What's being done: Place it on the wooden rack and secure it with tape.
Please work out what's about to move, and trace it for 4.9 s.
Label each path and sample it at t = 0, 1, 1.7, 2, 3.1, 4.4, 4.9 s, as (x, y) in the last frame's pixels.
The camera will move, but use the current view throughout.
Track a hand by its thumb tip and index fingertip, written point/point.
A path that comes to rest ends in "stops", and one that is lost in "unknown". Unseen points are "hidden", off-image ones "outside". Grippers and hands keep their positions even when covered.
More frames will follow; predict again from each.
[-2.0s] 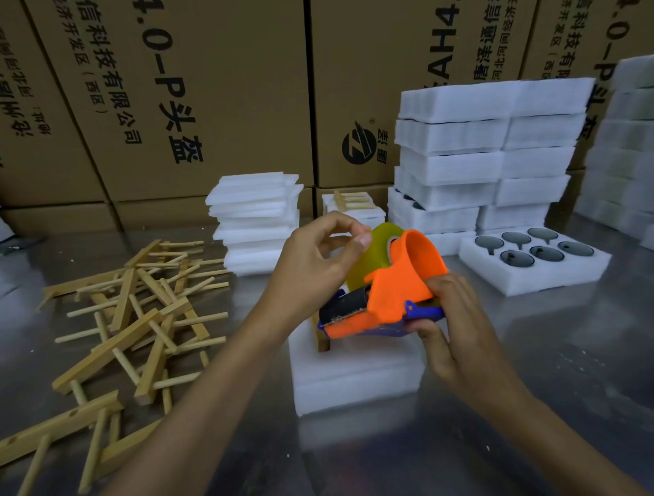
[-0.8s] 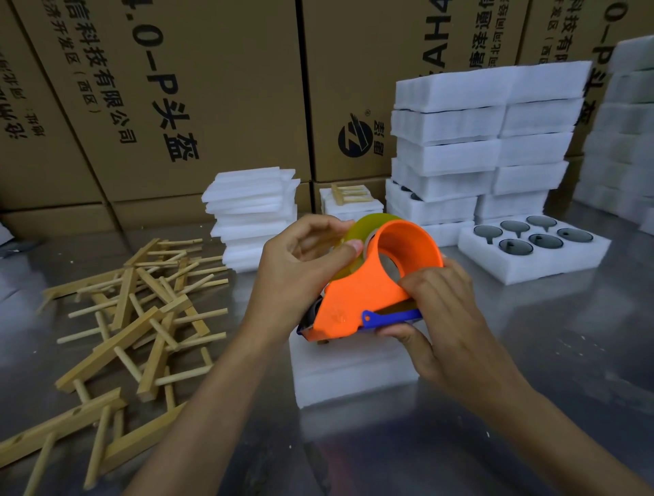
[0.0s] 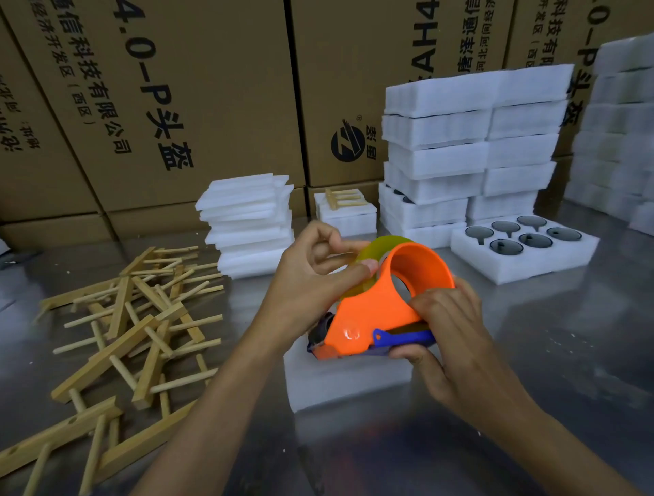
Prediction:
orange and blue tape dispenser with yellowish tape roll: (382, 300) (410, 303) (432, 327) (433, 328) (399, 296) (436, 287) (403, 273)
left hand: (372, 267)/(350, 261) (400, 266)/(387, 247) (403, 262)/(407, 267) (390, 263)/(394, 272) (392, 258)/(377, 246) (460, 268)/(469, 204) (406, 237)/(380, 222)
right hand: (396, 332)/(408, 314) (429, 342)/(436, 318) (481, 342)/(468, 326) (493, 335)/(471, 327) (421, 317)/(425, 303) (403, 329)/(387, 290) (399, 320)/(398, 309)

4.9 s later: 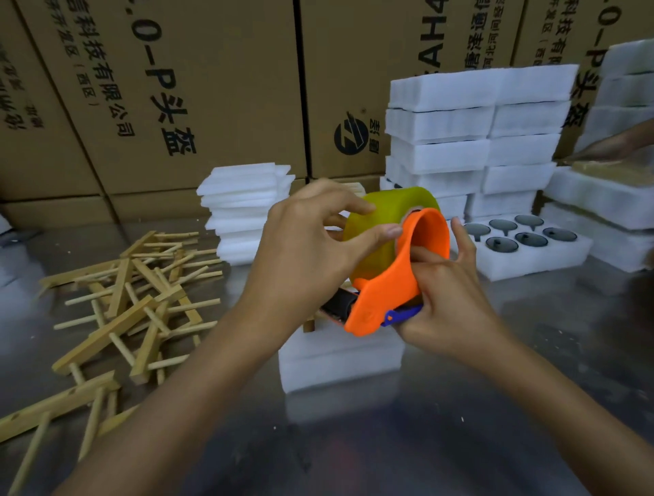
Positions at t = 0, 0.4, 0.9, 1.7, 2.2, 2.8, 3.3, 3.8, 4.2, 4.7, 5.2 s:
orange and blue tape dispenser with yellowish tape roll: (394, 262) (382, 258) (386, 258) (392, 274) (390, 283) (388, 285) (391, 290) (392, 300) (401, 293) (391, 300) (401, 295)
left hand: (398, 227)/(374, 212) (399, 239)/(362, 204) (398, 235)/(370, 202) (408, 259)/(374, 214) (403, 263)/(367, 225) (406, 265)/(361, 242) (410, 265)/(369, 229) (412, 273)/(372, 241) (416, 264)/(358, 268) (421, 272)/(382, 237) (363, 238)/(383, 229)
right hand: (390, 308)/(389, 298) (372, 305)/(366, 288) (375, 304)/(367, 288) (373, 319)/(371, 297) (367, 326)/(366, 301) (369, 326)/(370, 301) (370, 329)/(372, 302) (386, 349)/(382, 284) (385, 328)/(385, 288) unknown

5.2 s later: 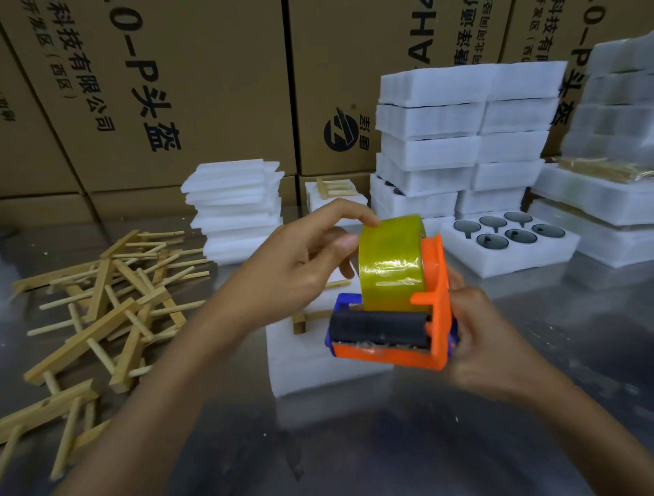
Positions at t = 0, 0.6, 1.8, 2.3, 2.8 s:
orange and blue tape dispenser with yellowish tape roll: (396, 295) (413, 299) (392, 310) (389, 305) (388, 304)
left hand: (356, 235)/(377, 226) (368, 245)/(378, 228) (344, 250)/(367, 239) (402, 268)/(371, 242) (399, 272)/(344, 277)
right hand: (406, 352)/(398, 322) (405, 364)/(378, 312) unknown

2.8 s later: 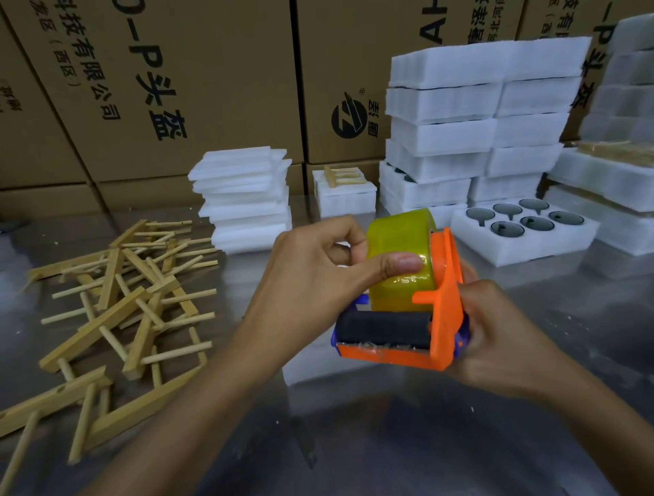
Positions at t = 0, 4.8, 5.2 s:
orange and blue tape dispenser with yellowish tape roll: (405, 291) (410, 327) (415, 323)
left hand: (418, 257)/(360, 263) (364, 272)/(352, 278) (373, 258)/(376, 250)
right hand: (408, 354)/(396, 325) (410, 397)/(417, 386) unknown

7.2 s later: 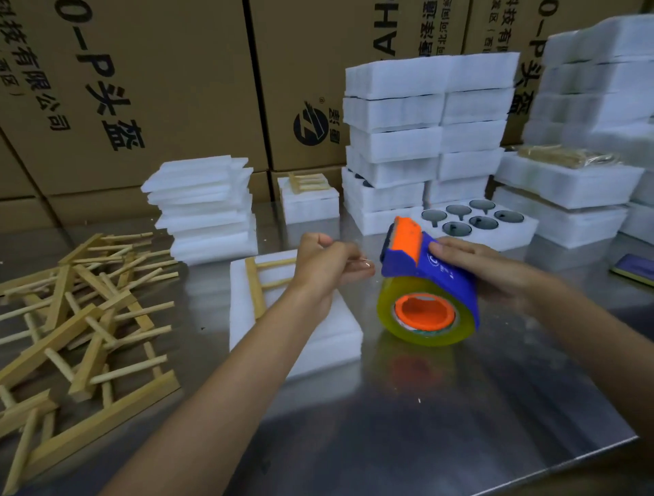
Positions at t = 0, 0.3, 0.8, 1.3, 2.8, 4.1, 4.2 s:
orange and blue tape dispenser with yellowish tape roll: (425, 283) (408, 283) (410, 275) (400, 274) (406, 272) (383, 260) (378, 256)
left hand: (358, 255)/(333, 239) (349, 250)/(334, 238) (313, 239)/(326, 231) (274, 242)/(271, 236) (273, 215)/(280, 208) (160, 247)/(158, 233) (156, 266)/(154, 252)
right hand: (429, 249)/(413, 255) (402, 302)/(404, 250) (419, 290)/(407, 248) (411, 289)/(399, 243) (421, 286)/(400, 239) (406, 270)/(382, 233) (398, 262)/(374, 228)

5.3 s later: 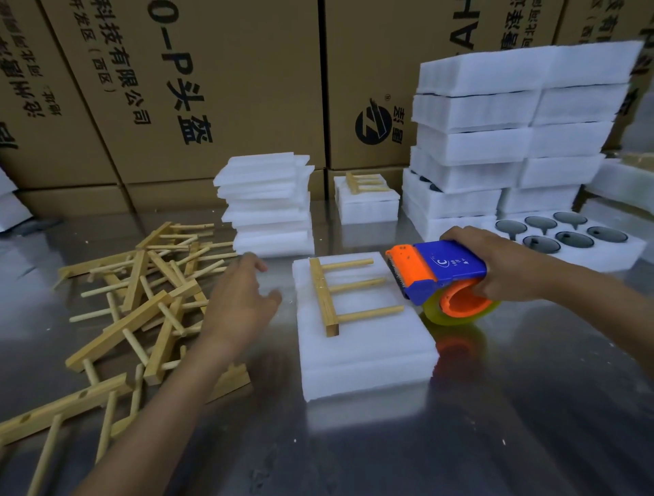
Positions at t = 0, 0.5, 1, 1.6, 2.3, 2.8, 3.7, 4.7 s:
orange and blue tape dispenser with yellowish tape roll: (443, 281) (445, 282) (441, 281) (441, 282) (443, 281) (448, 280) (497, 278) (538, 282)
left hand: (281, 290)/(267, 267) (255, 303)/(269, 295) (294, 313)/(293, 302) (287, 299)/(288, 309) (297, 287)/(303, 286) (371, 264)/(354, 245) (374, 269)/(354, 248) (373, 274)/(362, 253)
right hand: (466, 287)/(441, 251) (467, 289)/(443, 252) (466, 287)/(439, 253) (465, 289)/(440, 253) (465, 289)/(444, 253) (470, 285)/(446, 251) (516, 286)/(494, 248) (568, 288)/(529, 252)

